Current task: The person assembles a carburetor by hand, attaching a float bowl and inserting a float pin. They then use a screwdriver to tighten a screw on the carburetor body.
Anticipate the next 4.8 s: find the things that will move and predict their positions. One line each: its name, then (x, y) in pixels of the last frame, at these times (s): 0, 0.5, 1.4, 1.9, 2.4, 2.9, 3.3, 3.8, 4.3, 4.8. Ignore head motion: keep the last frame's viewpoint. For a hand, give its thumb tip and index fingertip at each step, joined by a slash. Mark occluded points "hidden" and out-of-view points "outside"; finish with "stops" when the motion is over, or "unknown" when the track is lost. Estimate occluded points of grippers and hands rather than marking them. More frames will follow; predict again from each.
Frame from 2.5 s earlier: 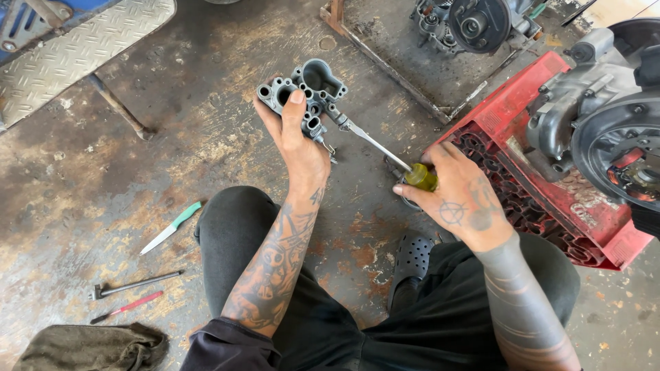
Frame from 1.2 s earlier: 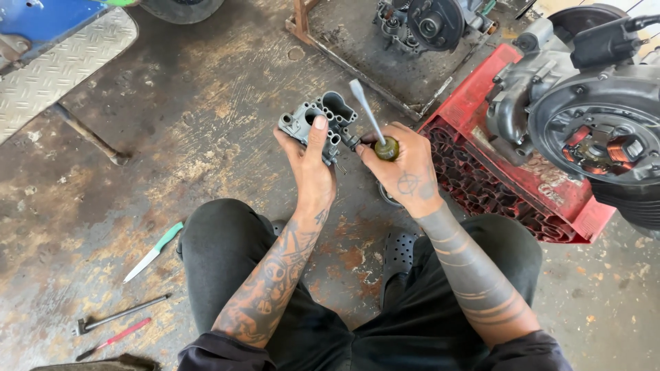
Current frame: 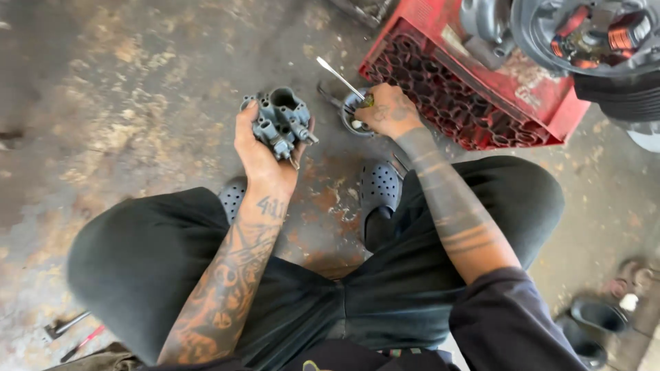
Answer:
grey metal carburetor body: (280, 122) (281, 113) (284, 93) (285, 104) (242, 123) (247, 127) (236, 119) (207, 115) (256, 151) (286, 145)
flathead screwdriver with yellow and black handle: (364, 99) (387, 84) (360, 120) (362, 130) (378, 121) (384, 123) (363, 96) (329, 114) (333, 142) (360, 122)
small metal carburetor screw: (311, 138) (315, 128) (325, 117) (334, 131) hidden hidden hidden hidden hidden hidden
left hand: (246, 96)/(265, 101) (254, 98)/(273, 92) (294, 88)/(257, 76) (284, 90)/(255, 93) (216, 105)/(224, 110) (219, 107)/(233, 115) (196, 108)/(229, 102) (143, 115)/(188, 97) (227, 166)/(215, 127) (322, 185)/(269, 129)
right hand: (356, 113)/(372, 100) (375, 97)/(377, 96) (330, 130)/(337, 117) (343, 135)/(345, 129) (374, 132)/(380, 126) (385, 132)/(385, 128) (358, 102)/(359, 94) (315, 120)/(303, 100) (300, 170)/(294, 127) (315, 157)/(319, 122)

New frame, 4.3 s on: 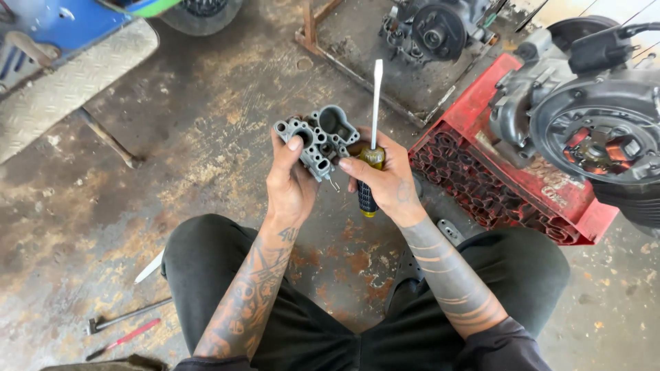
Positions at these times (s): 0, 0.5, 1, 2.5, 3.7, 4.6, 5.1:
grey metal carburetor body: (318, 139) (339, 143) (309, 135) (259, 152) (264, 154) stops
flathead screwdriver with yellow and black handle: (373, 150) (397, 135) (388, 155) (347, 230) (352, 228) stops
left hand: (297, 140)/(295, 118) (358, 177)/(329, 133) (326, 149)/(303, 122) (283, 171)/(243, 137) (288, 176)/(248, 140) stops
right hand: (344, 165)/(347, 135) (358, 153)/(367, 131) (362, 166)/(357, 132) (344, 235)/(314, 202) (347, 240)/(318, 202) (344, 241)/(321, 203) (345, 242)/(324, 206)

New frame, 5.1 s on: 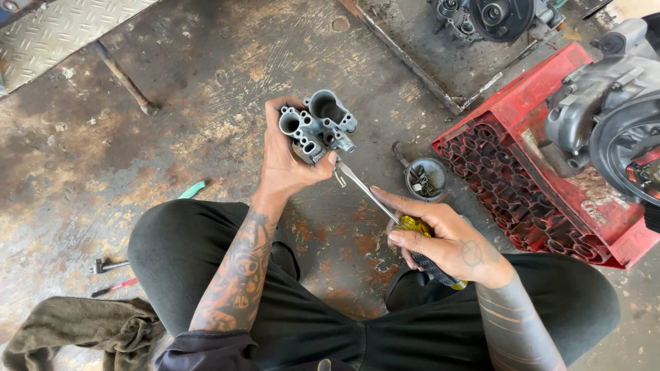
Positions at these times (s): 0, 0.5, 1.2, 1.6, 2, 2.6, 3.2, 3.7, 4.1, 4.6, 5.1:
flathead screwdriver with yellow and black handle: (402, 223) (403, 223) (402, 221) (398, 217) (398, 220) (399, 221) (399, 222) (400, 220) (399, 219) (396, 218) (391, 214)

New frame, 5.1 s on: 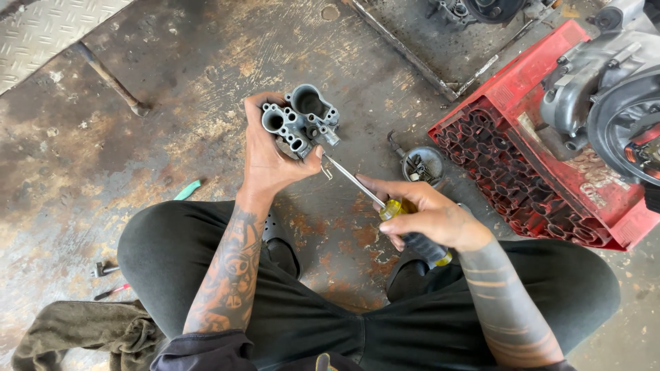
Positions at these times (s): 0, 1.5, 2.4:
grey metal carburetor body: (299, 121) (315, 120) (356, 166)
flathead screwdriver with yellow and black handle: (386, 208) (391, 193) (435, 204)
left hand: (323, 149)/(278, 102) (335, 145)/(295, 104) (364, 176)/(343, 163)
right hand: (386, 227)/(357, 181) (375, 199)/(385, 184) (413, 198)/(427, 196)

